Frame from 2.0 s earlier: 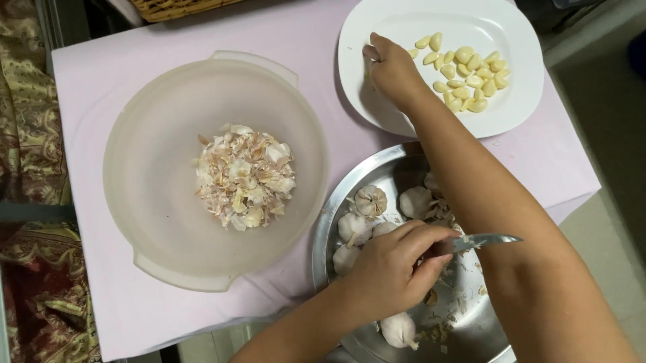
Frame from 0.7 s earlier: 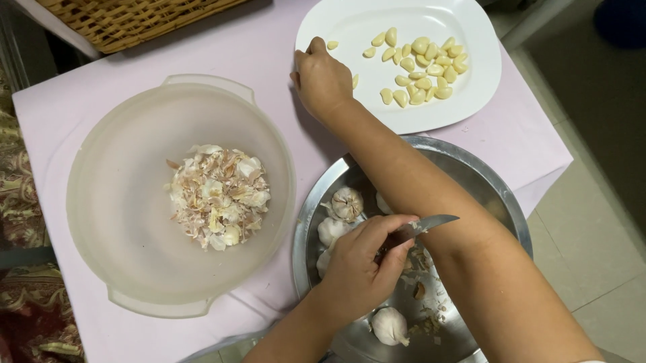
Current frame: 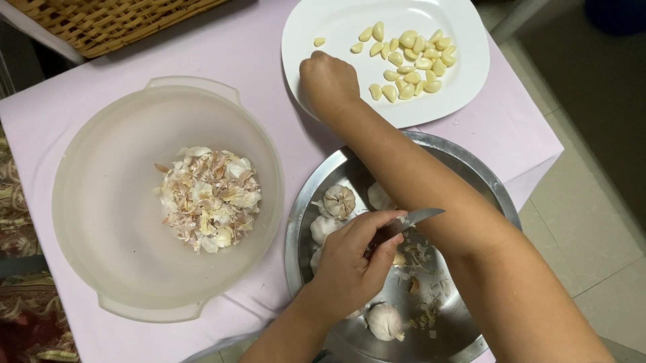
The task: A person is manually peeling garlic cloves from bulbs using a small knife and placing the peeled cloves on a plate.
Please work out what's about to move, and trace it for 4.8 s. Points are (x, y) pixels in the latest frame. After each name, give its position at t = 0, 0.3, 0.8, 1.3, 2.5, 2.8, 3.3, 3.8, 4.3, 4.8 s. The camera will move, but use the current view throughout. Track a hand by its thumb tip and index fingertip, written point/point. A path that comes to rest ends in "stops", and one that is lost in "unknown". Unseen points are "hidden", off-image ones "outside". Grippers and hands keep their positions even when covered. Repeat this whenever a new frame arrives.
small green-handled knife: (396, 225) (396, 224) (389, 217) (366, 216) (421, 263) (454, 292) (459, 287) (478, 305) (479, 308) (483, 299)
plump garlic clove: hidden hidden hidden hidden (453, 267) (458, 256) (457, 245) stops
left hand: (393, 238)/(402, 215) (395, 236)/(401, 216) (396, 226)/(401, 209) (381, 218)/(385, 199) (419, 272)/(418, 237) (448, 304)/(456, 271) (451, 302)/(460, 262) (471, 313)/(484, 270) (472, 317)/(494, 281) (465, 312)/(487, 282)
right hand: (327, 88)/(318, 89) (309, 93)/(325, 106) (314, 116)/(310, 118) (452, 172)/(441, 159) (441, 279)/(423, 258) (467, 252)/(448, 241) (474, 248)/(459, 227) (472, 257)/(460, 232) (477, 264)/(465, 235) (474, 266)/(464, 235)

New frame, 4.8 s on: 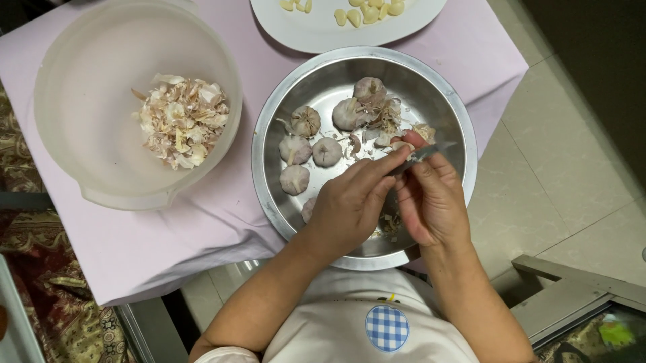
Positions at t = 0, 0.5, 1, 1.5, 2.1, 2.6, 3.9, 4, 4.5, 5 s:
small green-handled knife: (405, 164) (378, 175) (366, 178) (379, 154) (396, 167) (395, 163) (387, 166) (387, 167) (384, 170) (371, 184)
left hand: (390, 178)/(408, 149) (378, 171)/(394, 152) (366, 177)/(380, 146) (377, 165)/(381, 124) (389, 177)/(407, 137) (383, 172)/(410, 140) (378, 172)/(399, 144) (383, 175)/(401, 145) (381, 169)/(407, 142) (374, 178)/(391, 149)
right hand: (416, 160)/(411, 137) (402, 164)/(409, 140) (418, 149)/(420, 136) (415, 157)/(412, 134) (411, 158)/(416, 136) (413, 158)/(414, 139) (413, 159)/(414, 144) (413, 159)/(416, 146) (416, 154)/(418, 141) (398, 160)/(405, 140)

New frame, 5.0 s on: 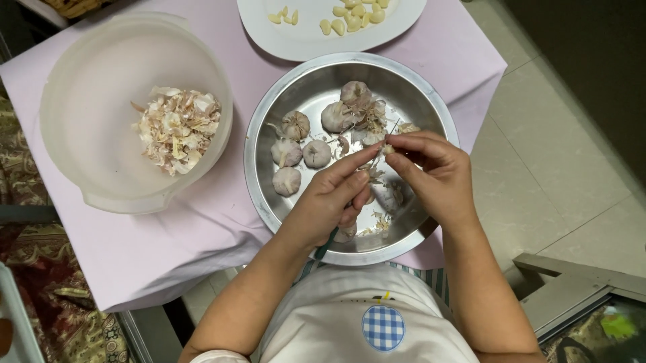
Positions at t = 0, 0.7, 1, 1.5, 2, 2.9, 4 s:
small green-handled knife: (361, 182) (375, 170) (378, 167) (372, 161) (378, 164) (379, 166) (363, 184)
left hand: (363, 175)/(378, 147) (368, 183)/(371, 136) (371, 181)/(383, 141) (364, 170)/(385, 139) (369, 179)/(386, 144) (368, 181)/(389, 148) (362, 176)/(381, 149)
right hand: (386, 158)/(392, 138) (398, 147)/(392, 135) (402, 148)/(397, 137) (405, 145)/(404, 138) (402, 151)/(401, 139) (405, 153)/(403, 136) (403, 158)/(401, 140)

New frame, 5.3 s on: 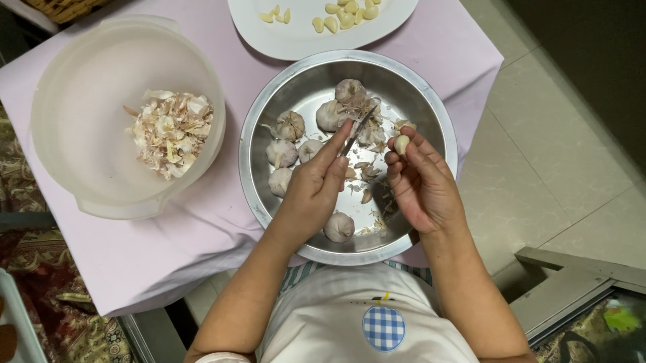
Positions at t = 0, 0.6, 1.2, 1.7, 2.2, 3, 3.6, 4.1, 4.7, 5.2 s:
small green-handled knife: (344, 151) (385, 165) (370, 167) (360, 164) (355, 151) (381, 167) (380, 165) (350, 155) (316, 154) (328, 155)
plump garlic clove: (402, 145) (394, 146) (393, 149) (393, 151) (397, 143) (398, 151) (397, 151) (384, 146) (382, 48) hidden
left hand: (338, 163)/(349, 125) (376, 178)/(391, 138) (369, 174)/(389, 140) (352, 173)/(376, 136) (349, 163)/(364, 125) (377, 178)/(394, 142) (375, 173)/(390, 142) (356, 154)/(365, 123) (323, 150)/(329, 130) (333, 153)/(342, 138)
right hand: (410, 148)/(403, 132) (404, 151)/(394, 130) (401, 153)/(394, 134) (396, 162)/(398, 134) (407, 154)/(401, 126) (402, 153)/(402, 132) (398, 152)/(398, 134) (391, 153)/(392, 135) (384, 50)/(386, 31) (408, 48)/(406, 22)

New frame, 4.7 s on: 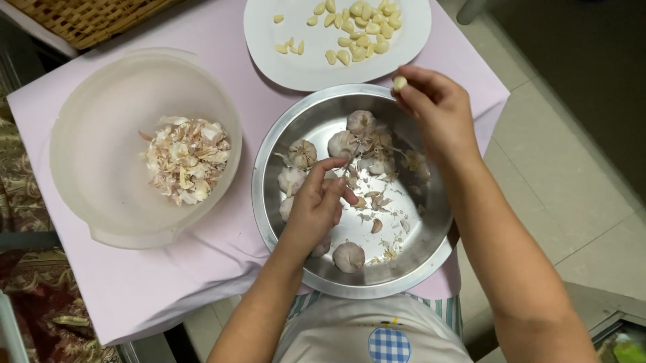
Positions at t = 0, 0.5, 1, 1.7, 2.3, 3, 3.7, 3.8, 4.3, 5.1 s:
small green-handled knife: (333, 184) (344, 184) (393, 130) (325, 174) (327, 173) (327, 170) (368, 201) (370, 201) (379, 204) (394, 213)
tan garlic clove: (359, 203) (359, 203) (359, 203) (359, 203) (359, 203) (370, 196) (383, 187) (385, 184) (390, 185) (406, 187)
small brown garlic clove: (376, 226) (376, 226) (376, 226) (376, 226) (375, 226) (334, 244) hidden hidden hidden hidden
left hand: (341, 180)/(346, 160) (350, 183)/(358, 167) (390, 139)/(392, 113) (325, 173)/(336, 150) (325, 179)/(331, 158) (325, 178)/(330, 159) (366, 206)/(376, 175) (371, 207)/(381, 173) (374, 215)/(383, 178) (390, 223)/(401, 190)
right hand: (402, 86)/(403, 68) (427, 86)/(425, 63) unknown

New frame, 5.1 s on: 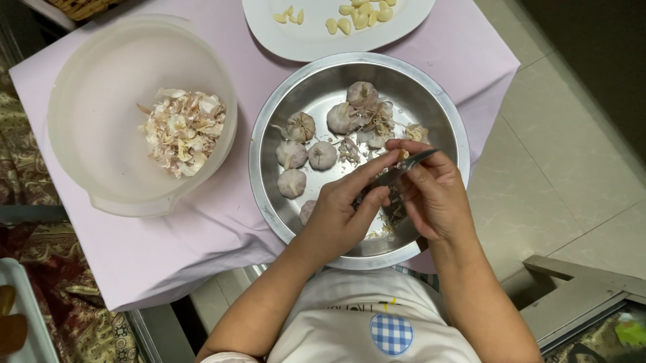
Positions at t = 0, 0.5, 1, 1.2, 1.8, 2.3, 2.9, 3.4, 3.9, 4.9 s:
small green-handled knife: (387, 177) (390, 177) (390, 180) (386, 178) (386, 173) (375, 185) (370, 194) (393, 177) (384, 172) (388, 180)
tan garlic clove: (403, 155) (403, 158) (402, 159) (399, 160) (398, 157) (395, 153) (415, 150) (409, 161) (403, 158) (408, 157)
left hand: (383, 187)/(395, 154) (386, 188)/(400, 153) (385, 190)/(401, 157) (382, 188)/(396, 157) (384, 180)/(396, 150) (374, 177)/(387, 155) (369, 189)/(381, 165) (391, 186)/(403, 152) (381, 178)/(392, 151) (386, 185)/(403, 154)
right hand: (404, 163)/(403, 142) (405, 164)/(407, 145) (402, 161)/(404, 143) (399, 160)/(402, 143) (398, 158)/(401, 146) (404, 155)/(400, 142) (422, 151)/(418, 138) (404, 164)/(407, 144) (403, 162)/(405, 146) (414, 161)/(410, 147)

